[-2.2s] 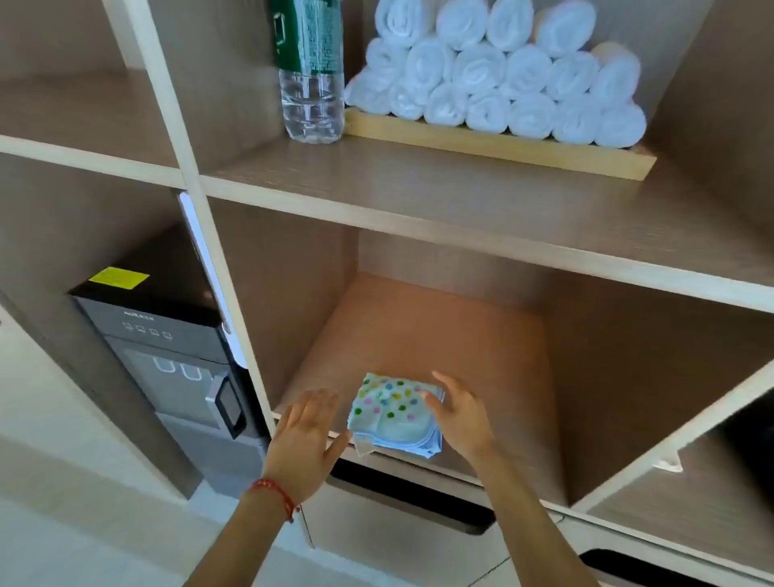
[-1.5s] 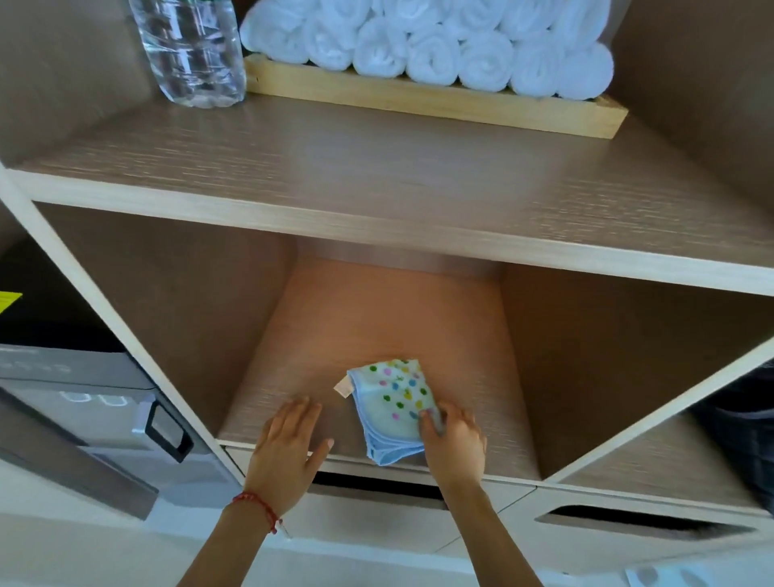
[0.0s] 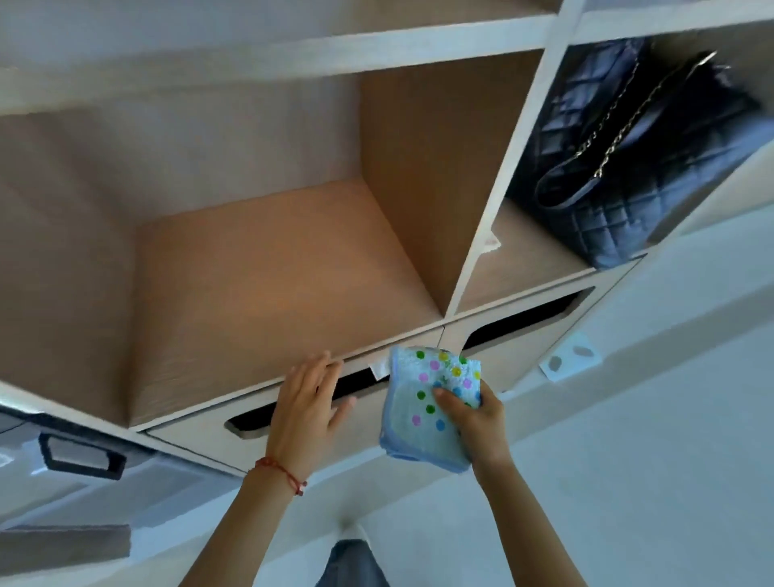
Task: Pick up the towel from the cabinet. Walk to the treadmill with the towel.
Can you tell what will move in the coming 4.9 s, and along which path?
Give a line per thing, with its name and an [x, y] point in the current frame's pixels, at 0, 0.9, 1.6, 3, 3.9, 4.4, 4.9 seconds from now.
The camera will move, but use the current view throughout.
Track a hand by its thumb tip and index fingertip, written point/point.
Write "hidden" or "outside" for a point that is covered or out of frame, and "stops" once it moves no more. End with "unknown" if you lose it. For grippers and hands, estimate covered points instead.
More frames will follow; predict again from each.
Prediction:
light blue polka-dot towel: [429, 407] outside outside outside outside outside outside
left hand: [351, 384]/[337, 371] outside outside outside outside outside outside
right hand: [434, 391]/[442, 386] outside outside outside outside outside outside

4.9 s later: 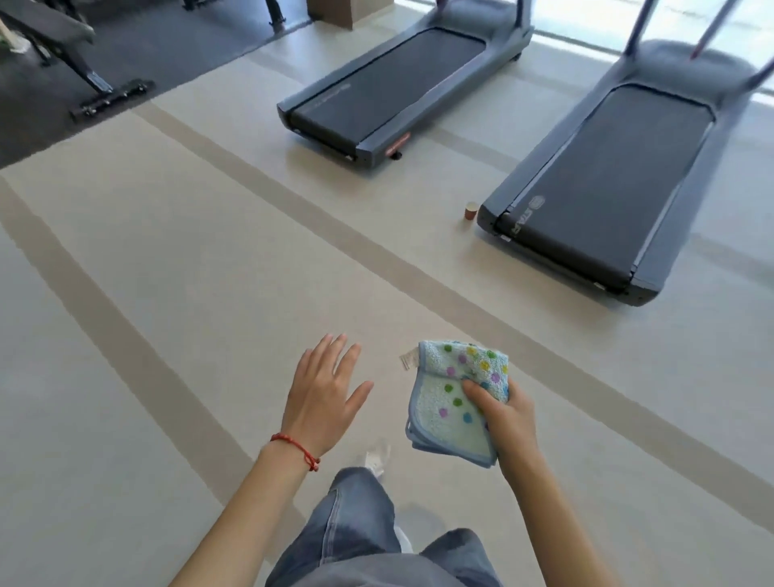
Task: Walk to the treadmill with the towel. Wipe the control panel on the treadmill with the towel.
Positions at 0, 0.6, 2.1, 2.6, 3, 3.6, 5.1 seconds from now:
light blue polka-dot towel: [457, 399] [531, 294] [705, 55] [728, 9] outside outside outside
left hand: [370, 368]/[353, 358] [466, 233]/[455, 231] [648, 36]/[639, 37] outside/[662, 5] outside outside outside
right hand: [463, 382]/[469, 376] [542, 282]/[553, 281] [713, 49]/[721, 46] [734, 4]/[741, 2] outside outside outside

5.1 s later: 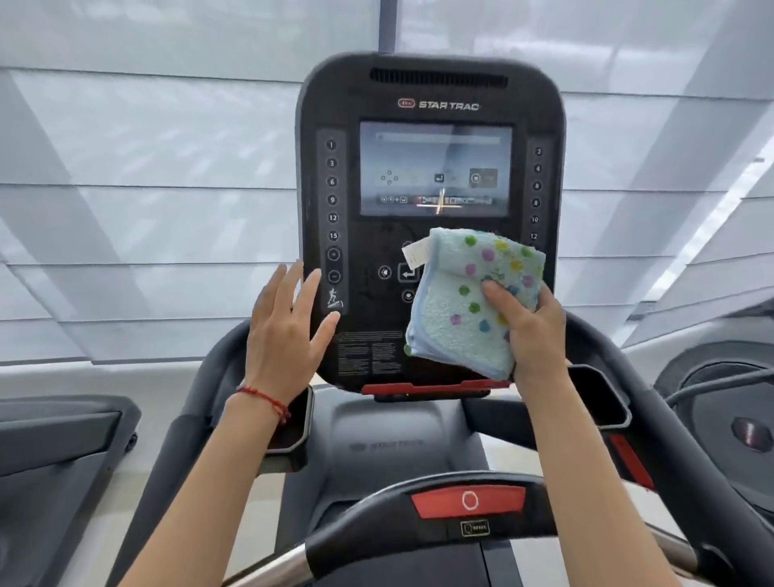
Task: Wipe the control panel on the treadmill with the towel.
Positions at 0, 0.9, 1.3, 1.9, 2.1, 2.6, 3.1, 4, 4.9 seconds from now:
light blue polka-dot towel: [473, 300] [454, 163] [449, 160] [446, 157] [422, 152] [470, 160] [422, 168] [336, 148] [342, 168]
left hand: [333, 308]/[313, 274] [340, 247]/[324, 214] [340, 247]/[324, 214] [341, 248]/[324, 213] [340, 249]/[324, 214] [342, 250]/[325, 214] [341, 251]/[324, 215] [327, 276]/[305, 241] [330, 297]/[309, 265]
right hand: [477, 285]/[491, 277] [458, 144]/[496, 122] [440, 137]/[472, 132] [428, 137]/[481, 132] [405, 134]/[459, 130] [453, 137]/[508, 133] [404, 152]/[453, 134] [338, 129]/[339, 99] [321, 154]/[333, 134]

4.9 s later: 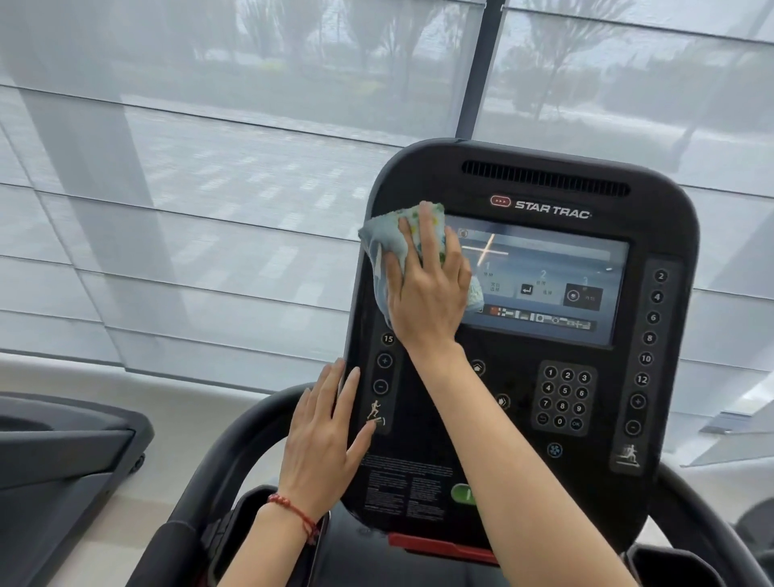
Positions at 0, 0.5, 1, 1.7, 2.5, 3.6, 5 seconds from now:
light blue polka-dot towel: [412, 261] [404, 335] [497, 387] [489, 382] [574, 438] [622, 437] [666, 318]
left hand: [372, 413]/[354, 365] [349, 421]/[332, 380] [376, 414]/[357, 362] [378, 413]/[364, 365] [402, 414]/[389, 364] [419, 414]/[390, 365] [420, 409]/[407, 354]
right hand: [391, 245]/[408, 222] [383, 322]/[402, 294] [502, 370]/[521, 344] [462, 374]/[489, 344] [559, 415]/[593, 396] [630, 398]/[653, 403] [676, 271]/[680, 287]

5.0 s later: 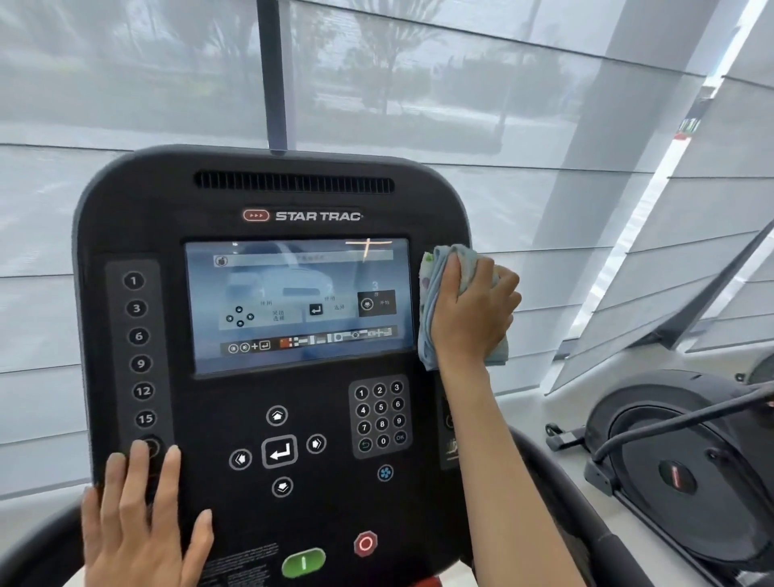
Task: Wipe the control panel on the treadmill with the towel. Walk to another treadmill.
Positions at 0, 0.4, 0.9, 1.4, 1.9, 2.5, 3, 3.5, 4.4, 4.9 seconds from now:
light blue polka-dot towel: [460, 305] [453, 238] [385, 270] [410, 449] outside hidden hidden hidden hidden hidden
left hand: [212, 494]/[178, 432] [205, 494]/[172, 436] [203, 498]/[170, 438] [210, 534]/[184, 471] outside unknown
right hand: [455, 259]/[466, 272] [452, 182]/[467, 193] [357, 228]/[380, 236] [407, 387]/[414, 388] [425, 568]/outside unknown

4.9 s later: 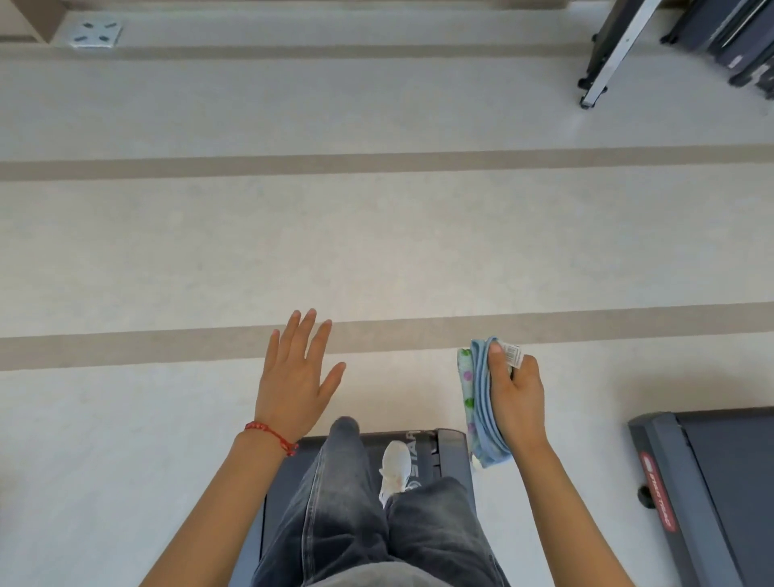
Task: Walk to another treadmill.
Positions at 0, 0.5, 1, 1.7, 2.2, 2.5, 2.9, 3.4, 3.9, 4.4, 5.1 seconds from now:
light blue polka-dot towel: [486, 401] [462, 268] [473, 192] [534, 131] [582, 118] [649, 129] [729, 132] outside outside outside outside
left hand: [341, 353]/[324, 326] [370, 222]/[359, 213] [405, 140]/[398, 137] [517, 86]/[519, 88] [583, 72]/[585, 79] [647, 81]/[649, 88] [728, 88]/[735, 88] outside outside outside outside
right hand: [495, 340]/[494, 363] [475, 230]/[470, 249] [488, 163]/[482, 180] [558, 120]/[547, 123] [609, 115]/[599, 113] [679, 124]/[664, 126] [763, 131]/[745, 129] outside outside outside outside

